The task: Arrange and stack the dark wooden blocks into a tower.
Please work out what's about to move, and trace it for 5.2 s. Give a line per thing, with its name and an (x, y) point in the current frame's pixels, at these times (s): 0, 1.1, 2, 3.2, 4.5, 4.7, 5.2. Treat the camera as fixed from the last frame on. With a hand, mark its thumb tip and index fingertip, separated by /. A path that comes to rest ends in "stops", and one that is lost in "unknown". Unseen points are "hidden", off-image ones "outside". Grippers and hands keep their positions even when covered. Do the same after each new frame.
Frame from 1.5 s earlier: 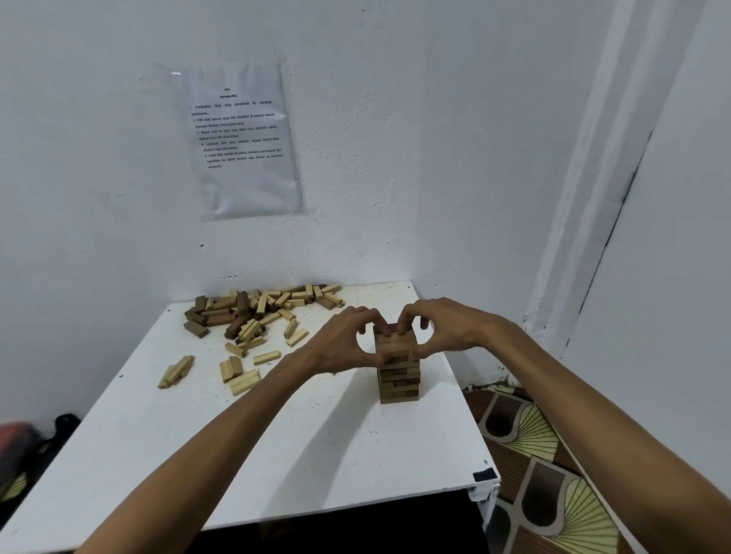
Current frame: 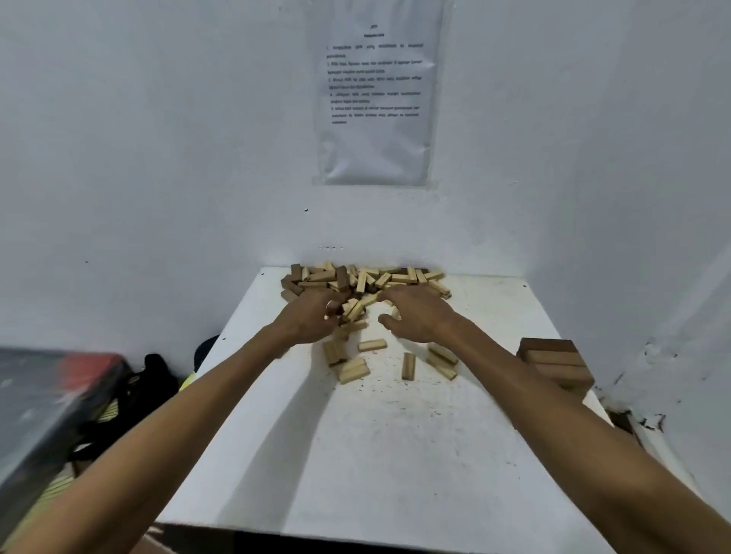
set of three dark wooden blocks: hidden (321, 294) (350, 332) (381, 427) (400, 390) (425, 370) (530, 346)
left hand: (336, 315)/(339, 309) (324, 295)/(326, 294) (338, 345)/(341, 336) (364, 459)/(365, 403) (397, 413)/(395, 385) (424, 391)/(422, 364) (535, 365)/(527, 339)
right hand: (381, 315)/(379, 294) (328, 278)/(339, 276) (393, 336)/(382, 328) (398, 451)/(395, 392) (410, 409)/(399, 376) (438, 390)/(428, 355) (549, 366)/(536, 330)

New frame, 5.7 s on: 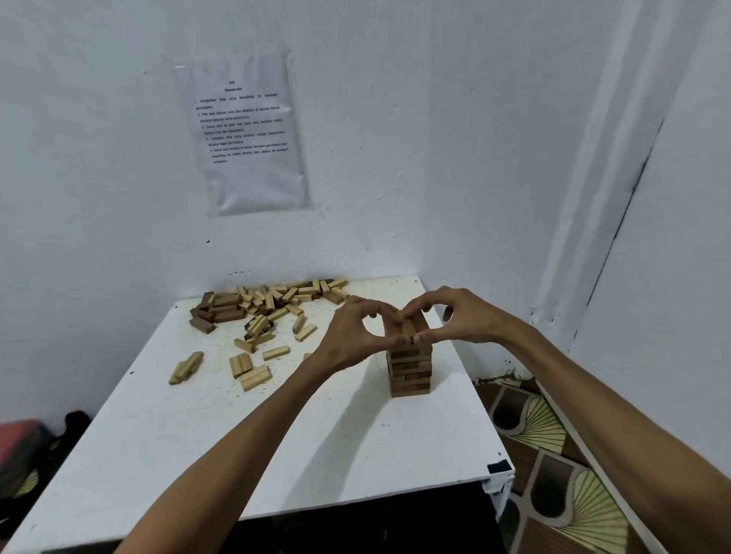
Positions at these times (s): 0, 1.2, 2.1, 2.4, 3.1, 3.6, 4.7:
left hand: (408, 338)/(400, 322) (365, 304)/(382, 298) (374, 299)/(389, 300) (363, 297)/(378, 295) (398, 351)/(385, 313) (398, 351)/(385, 311) (373, 332)/(402, 331)
right hand: (416, 337)/(405, 314) (446, 299)/(412, 309) (439, 294)/(402, 301) (444, 295)/(410, 301) (418, 347)/(412, 308) (417, 345)/(412, 304) (448, 329)/(425, 328)

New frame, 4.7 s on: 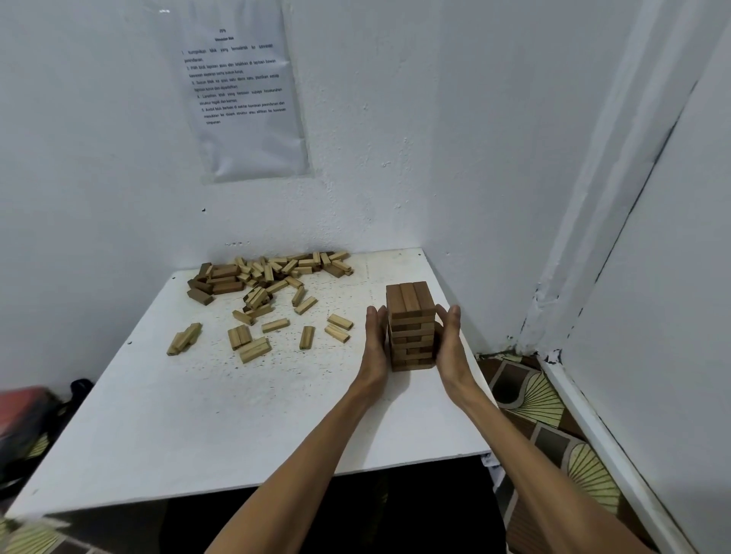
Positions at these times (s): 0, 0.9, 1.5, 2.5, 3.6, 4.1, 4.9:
left hand: (375, 305)/(405, 305) (377, 305)/(412, 306) (375, 307)/(410, 305) (366, 291)/(368, 284) (270, 277)/(270, 258) (301, 266)/(307, 252) (298, 262)/(298, 261)
right hand: (453, 303)/(429, 302) (449, 301)/(407, 302) (445, 301)/(401, 307) (447, 286)/(441, 278) (314, 280)/(327, 248) (327, 281)/(326, 265) (329, 269)/(338, 264)

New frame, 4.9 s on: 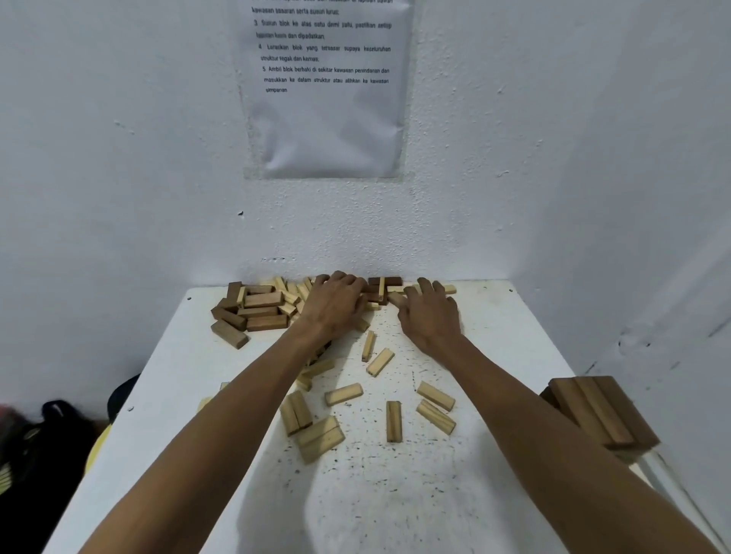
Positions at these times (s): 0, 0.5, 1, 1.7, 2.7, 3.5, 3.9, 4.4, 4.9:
pair of dark brown wooden blocks: hidden (379, 307) (382, 337) (389, 359) (371, 425) (366, 498) (374, 487) stops
medium brown wooden block: (397, 299) (405, 309) (411, 342) (414, 358) (423, 444) (410, 523) (379, 510) stops
left hand: (363, 294)/(360, 289) (390, 317)/(375, 287) (395, 358)/(379, 325) (394, 361)/(382, 342) (358, 446)/(363, 421) outside/(345, 440) (382, 549)/(362, 471) (375, 541)/(359, 460) (371, 544)/(358, 465)
right hand: (404, 306)/(411, 298) (423, 319)/(422, 311) (425, 356)/(424, 330) (430, 379)/(430, 344) (436, 465)/(433, 421) (412, 544)/(421, 468) (385, 543)/(382, 450) (390, 540)/(381, 454) (391, 541)/(384, 462)

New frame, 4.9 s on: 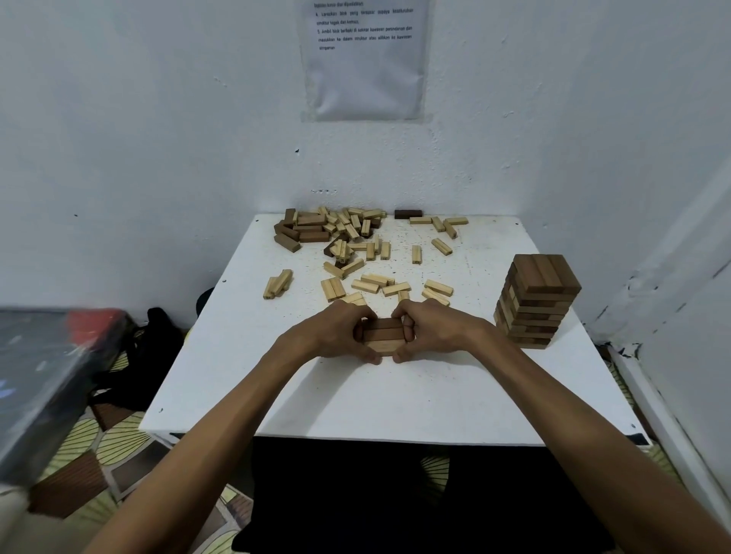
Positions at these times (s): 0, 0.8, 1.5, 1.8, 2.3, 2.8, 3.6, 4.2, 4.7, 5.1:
pair of dark brown wooden blocks: (384, 329) (384, 329) (387, 294) (434, 258) (525, 247) (547, 253) stops
medium brown wooden block: (385, 346) (385, 346) (390, 311) (438, 273) (533, 264) (555, 269) stops
left hand: (380, 358)/(375, 321) (379, 359)/(374, 328) (380, 321)/(377, 299) (425, 282)/(421, 259) (524, 274)/(511, 250) (544, 279)/(534, 254) (541, 281)/(535, 255) (540, 282)/(533, 257) (538, 283)/(532, 246) (542, 281)/(527, 240)
right hand: (394, 358)/(394, 320) (393, 358)/(394, 318) (401, 321)/(402, 298) (454, 281)/(451, 261) (553, 271)/(541, 247) (574, 277)/(562, 251) (576, 282)/(567, 255) (573, 283)/(562, 257) (571, 283)/(560, 252) (568, 282)/(553, 237)

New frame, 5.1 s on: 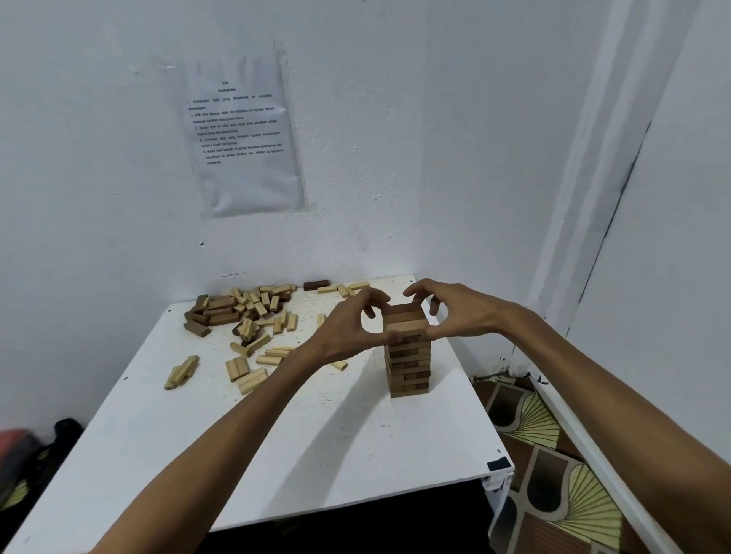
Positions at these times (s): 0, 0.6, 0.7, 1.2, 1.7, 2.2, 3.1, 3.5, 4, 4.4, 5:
left hand: (399, 334)/(387, 301) (399, 333)/(386, 300) (400, 335)/(385, 299) (358, 326)/(371, 324) (377, 325)/(395, 327) (378, 326)/(406, 328) (382, 324)/(408, 326) (373, 326)/(402, 326) (356, 306)/(359, 295) (342, 281)/(341, 261) (252, 316)/(251, 298)
right hand: (420, 332)/(408, 295) (420, 332)/(406, 296) (419, 332)/(406, 292) (453, 313)/(420, 323) (443, 327)/(401, 329) (441, 327)/(399, 330) (439, 328)/(398, 333) (437, 328)/(397, 333) (441, 300)/(443, 286) (389, 275)/(398, 245) (284, 304)/(290, 277)

